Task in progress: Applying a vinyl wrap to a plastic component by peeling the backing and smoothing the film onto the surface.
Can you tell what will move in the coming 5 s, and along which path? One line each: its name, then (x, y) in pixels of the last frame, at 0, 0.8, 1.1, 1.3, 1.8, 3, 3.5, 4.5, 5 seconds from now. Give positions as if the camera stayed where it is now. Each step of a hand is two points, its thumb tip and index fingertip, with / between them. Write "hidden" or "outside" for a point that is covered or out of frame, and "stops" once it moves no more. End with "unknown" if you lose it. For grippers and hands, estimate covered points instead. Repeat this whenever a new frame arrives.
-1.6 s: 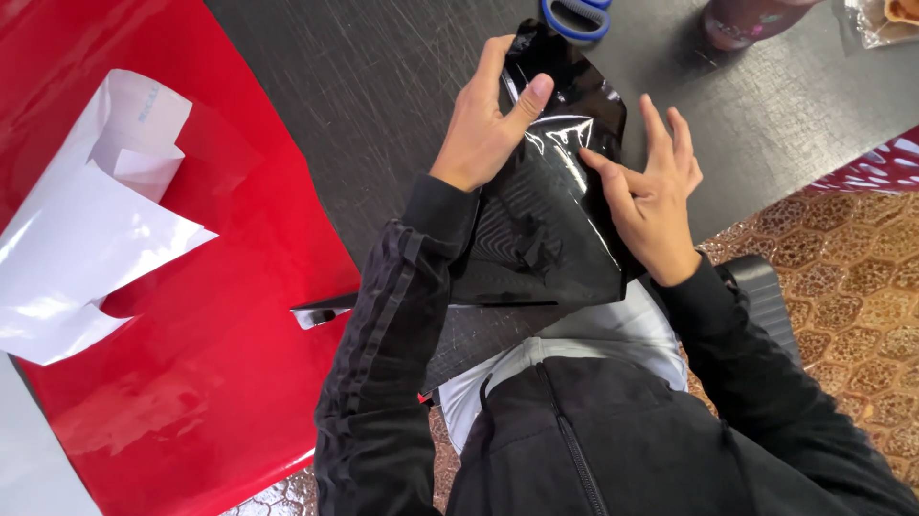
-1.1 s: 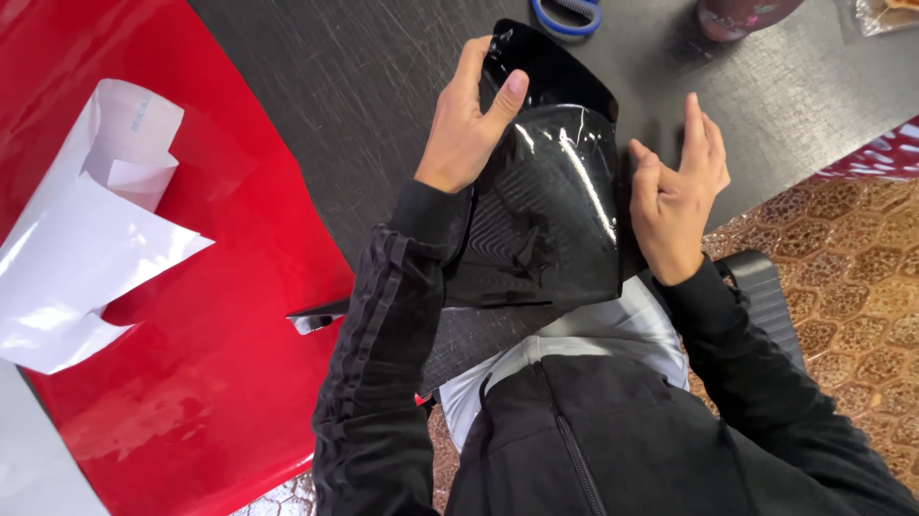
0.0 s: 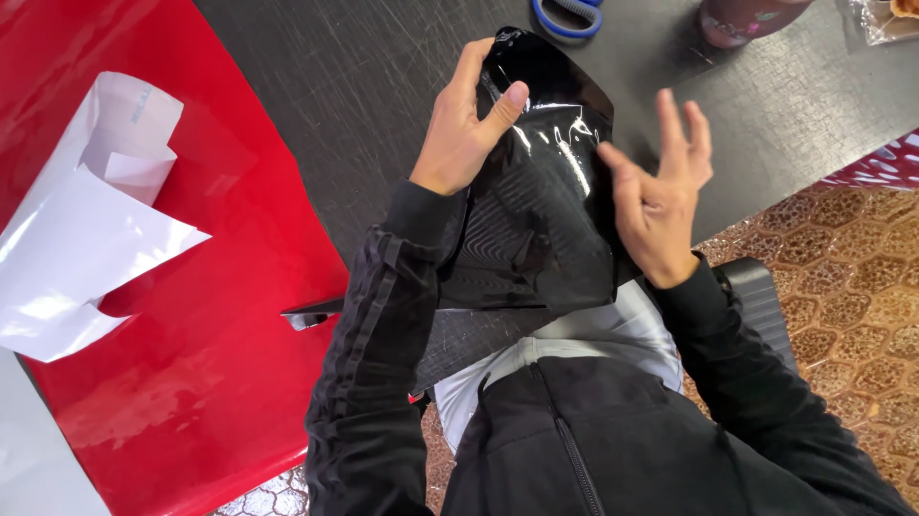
right hand: (627, 162)/(597, 151) (607, 119)/(612, 124) (621, 124)/(633, 126) (618, 121)/(628, 115) (577, 143)/(587, 95) (611, 157)/(582, 134) (623, 141)/(603, 125) (613, 111)/(620, 109) (565, 193)/(559, 188)

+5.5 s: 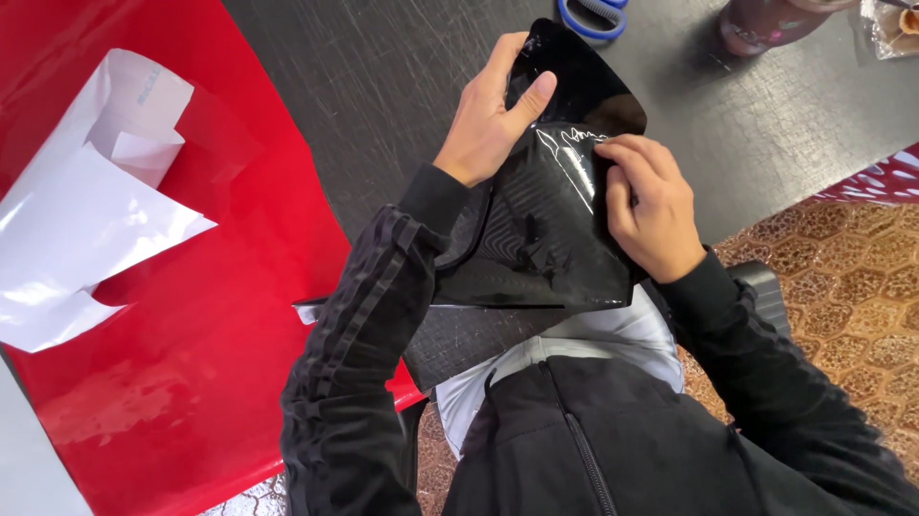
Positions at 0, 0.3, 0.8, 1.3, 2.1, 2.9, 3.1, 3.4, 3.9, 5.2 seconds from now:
left hand: (552, 73)/(546, 40) (554, 78)/(553, 51) (552, 75)/(550, 51) (499, 45)/(552, 45) (514, 49)/(554, 51) (516, 51)/(544, 39) (515, 50)/(546, 40) (520, 51)/(545, 42) (518, 51)/(544, 43) (526, 52)/(549, 52)
right hand: (620, 167)/(600, 150) (622, 157)/(614, 144) (577, 170)/(564, 152) (575, 169)/(560, 151) (622, 162)/(606, 148) (627, 162)/(627, 136) (619, 167)/(623, 136) (616, 165)/(605, 135) (613, 168)/(607, 142) (638, 141)/(624, 127)

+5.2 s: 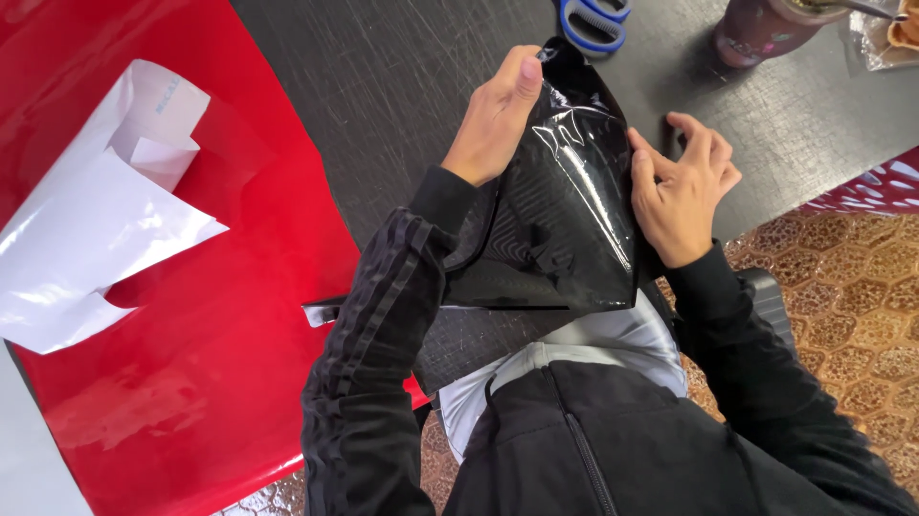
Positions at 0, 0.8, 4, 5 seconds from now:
left hand: (531, 62)/(552, 64) (537, 71)/(544, 50) (547, 70)/(556, 53) (549, 75)/(564, 63)
right hand: (639, 149)/(625, 136) (630, 182)/(611, 160) (447, 401)/(439, 387) (586, 180)/(578, 153)

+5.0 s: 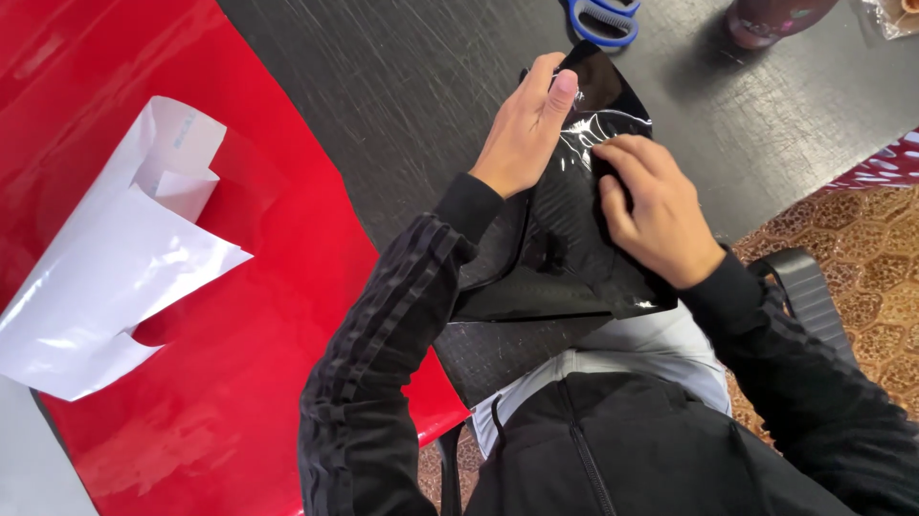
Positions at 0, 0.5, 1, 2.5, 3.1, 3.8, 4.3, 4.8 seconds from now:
black plastic panel with glossy black vinyl film: (572, 208) (570, 205) (575, 207) (570, 214) (577, 231) (583, 218) stops
left hand: (565, 77)/(572, 66) (565, 76)/(572, 65) (563, 71)/(565, 58) (586, 97)/(581, 69) (627, 123)/(615, 128) (623, 98)/(622, 92) (582, 96)/(560, 70) (581, 96)/(558, 71)
right hand: (607, 180)/(595, 154) (615, 173)/(604, 152) (666, 150)/(656, 143) (614, 172)/(609, 145) (609, 176)/(610, 146) (608, 181)/(606, 148) (612, 182)/(607, 150) (615, 182)/(609, 143)

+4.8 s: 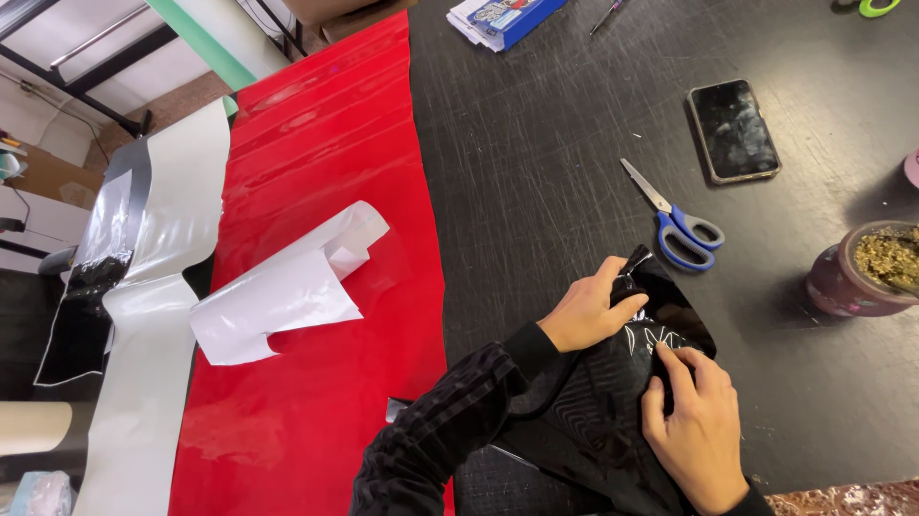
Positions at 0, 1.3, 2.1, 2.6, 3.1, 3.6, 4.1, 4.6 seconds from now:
left hand: (641, 301)/(632, 275) (644, 291)/(636, 273) (648, 292)/(634, 273) (643, 280)/(636, 280) (666, 316)/(668, 311) (652, 304)/(656, 280) (653, 305)/(644, 282) (653, 296)/(647, 283)
right hand: (658, 381)/(660, 345) (660, 383)/(666, 347) (658, 380)/(666, 339) (711, 381)/(710, 352) (662, 388)/(667, 360) (666, 384)/(669, 352) (708, 374)/(699, 349) (655, 371)/(646, 353)

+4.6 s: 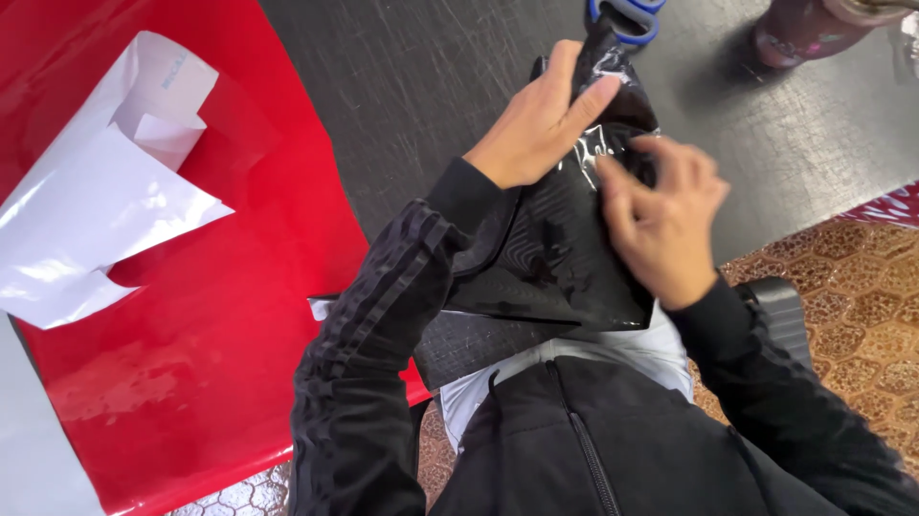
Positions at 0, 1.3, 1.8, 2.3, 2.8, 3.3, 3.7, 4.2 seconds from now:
right hand: (610, 183)/(596, 165) (672, 150)/(666, 166) (619, 167)/(604, 150) (622, 177)/(602, 172) (582, 192)/(570, 179) (585, 185)/(573, 169) (577, 180)/(571, 167) (629, 152)/(613, 140)

